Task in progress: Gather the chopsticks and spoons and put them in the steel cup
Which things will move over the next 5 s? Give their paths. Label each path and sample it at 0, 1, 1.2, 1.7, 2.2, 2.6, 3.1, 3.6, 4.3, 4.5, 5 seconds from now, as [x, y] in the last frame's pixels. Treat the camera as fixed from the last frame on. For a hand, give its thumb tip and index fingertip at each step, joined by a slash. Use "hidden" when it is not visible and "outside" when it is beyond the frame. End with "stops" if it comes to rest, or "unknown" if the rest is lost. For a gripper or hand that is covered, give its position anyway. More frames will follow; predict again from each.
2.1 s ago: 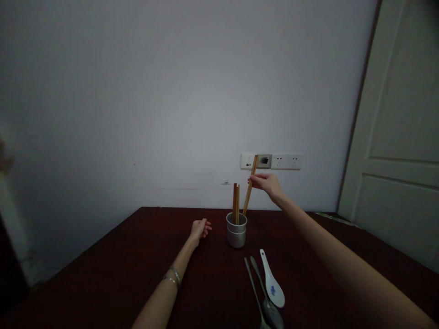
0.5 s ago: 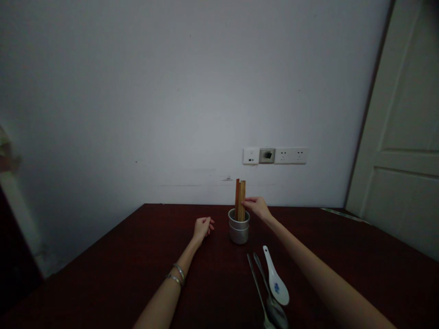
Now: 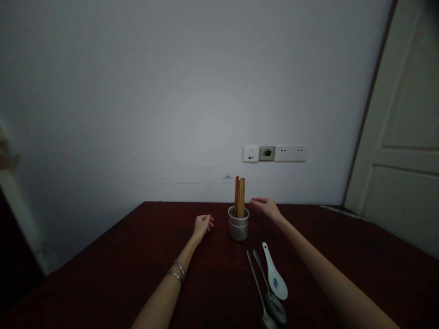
slender metal spoon: [257, 282] [257, 282] [257, 282] [257, 282] [257, 282] [260, 291] [259, 290] [259, 288] [252, 209] [249, 207] [245, 212]
left hand: [210, 215]/[213, 221] [212, 216]/[215, 221] [212, 215]/[215, 220] [217, 217]/[214, 229] [252, 278]/[257, 275] [253, 284]/[261, 280] [252, 285]/[257, 281] [252, 284]/[258, 280] [257, 212]/[255, 210] [255, 212]/[253, 210] [250, 214]/[248, 212]
right hand: [251, 202]/[250, 201] [283, 232]/[282, 227] [283, 232]/[282, 227] [283, 232]/[282, 227] [283, 231]/[282, 228] [283, 231]/[282, 227] [283, 232]/[282, 228] [283, 232]/[282, 227] [283, 232]/[281, 227] [283, 232]/[282, 227] [282, 224]/[279, 222]

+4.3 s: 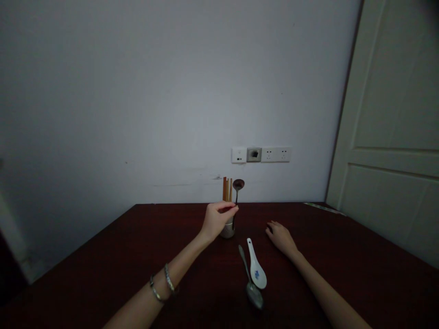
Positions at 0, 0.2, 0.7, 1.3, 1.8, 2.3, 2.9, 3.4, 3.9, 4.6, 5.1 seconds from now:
slender metal spoon: [235, 207] [233, 205] [230, 210] [239, 218] [241, 219] [227, 189] [222, 206] [223, 209] stops
left hand: [238, 209]/[237, 208] [236, 209]/[235, 207] [233, 211]/[232, 210] [241, 221]/[241, 219] [236, 216]/[236, 216] [203, 209]/[205, 212] [200, 215]/[201, 219] stops
right hand: [268, 229]/[267, 224] [268, 229]/[267, 224] [267, 221]/[265, 219] [240, 207]/[239, 207] [240, 204]/[240, 205] [227, 176]/[227, 178] [219, 195]/[221, 196] [220, 203]/[222, 202] [220, 203]/[222, 204] [218, 204]/[220, 207] [219, 205]/[220, 208]

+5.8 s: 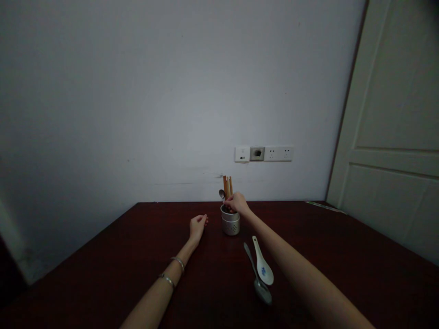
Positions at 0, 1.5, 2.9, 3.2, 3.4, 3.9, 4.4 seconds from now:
large metal spoon: [254, 271] [254, 271] [255, 270] [255, 271] [255, 270] [252, 270] [251, 237]
left hand: [207, 215]/[208, 219] [205, 213]/[206, 215] [252, 265]/[256, 266] [251, 268]/[258, 267] [250, 268]/[255, 267] [247, 266]/[249, 267] [254, 240]/[250, 241]
right hand: [224, 202]/[225, 206] [275, 230]/[275, 226] unknown

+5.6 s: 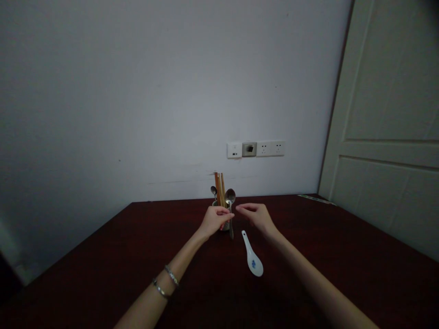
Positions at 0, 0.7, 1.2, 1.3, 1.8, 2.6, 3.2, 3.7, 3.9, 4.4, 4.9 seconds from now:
large metal spoon: [230, 215] [234, 219] [235, 199] [233, 193] [222, 190] [221, 201] [221, 202] [221, 202] [221, 202] [222, 207] [222, 207]
left hand: [235, 214]/[232, 218] [238, 220]/[235, 223] [214, 197]/[214, 204] [209, 197]/[209, 201] [213, 202]/[211, 200] [205, 198]/[204, 197] [219, 185]/[220, 185] [218, 185]/[220, 185] [218, 185]/[220, 187] [219, 190]/[219, 193] [219, 191]/[219, 194]
right hand: [238, 208]/[237, 208] [233, 212]/[232, 213] [235, 193]/[235, 195] [233, 186]/[233, 189] [222, 185]/[222, 187] [221, 198]/[220, 199] [222, 198]/[221, 199] [222, 199]/[221, 199] [229, 196]/[229, 195] [257, 208]/[257, 208] [257, 210]/[256, 210]

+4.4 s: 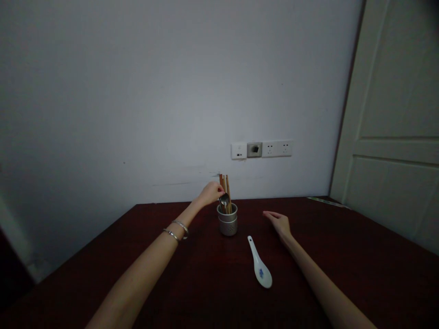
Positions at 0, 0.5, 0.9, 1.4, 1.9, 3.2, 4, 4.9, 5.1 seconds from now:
white ceramic soup spoon: [259, 264] [259, 264] [259, 264] [259, 264] [259, 264] [242, 230] [232, 209] [240, 212] [240, 215]
left hand: [223, 193]/[224, 196] [223, 194]/[224, 197] [223, 193]/[223, 197] [226, 192]/[228, 194] [251, 232]/[249, 232] [236, 204]/[234, 214] [218, 193]/[219, 202] [244, 237]/[241, 235] [249, 239]/[247, 238]
right hand: [264, 212]/[263, 212] [264, 214]/[263, 214] [264, 214]/[262, 214] [263, 215]/[262, 215] [262, 216]/[260, 215] [252, 214]/[250, 215] [242, 225]/[245, 232] [245, 200]/[243, 203] [243, 203]/[240, 205]

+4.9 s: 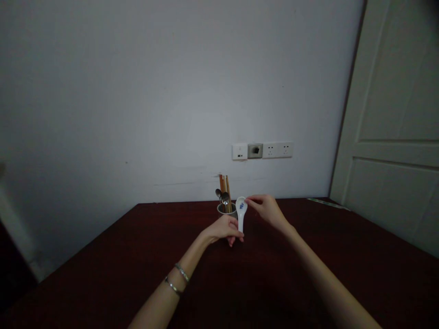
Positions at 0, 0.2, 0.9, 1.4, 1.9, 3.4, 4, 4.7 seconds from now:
white ceramic soup spoon: [241, 212] [241, 215] [242, 217] [233, 189] [230, 208] [232, 212] stops
left hand: [245, 236]/[242, 235] [250, 239]/[247, 238] [249, 242]/[245, 239] [248, 249]/[243, 251] [247, 249]/[244, 251] [247, 250]/[243, 251] [246, 249]/[242, 254] [201, 214]/[200, 221]
right hand: [246, 200]/[244, 203] [244, 203]/[241, 205] [243, 202]/[242, 204] [236, 177]/[236, 179] [232, 197]/[232, 198] [237, 203]/[237, 203] [257, 230]/[254, 227] [258, 232]/[255, 227]

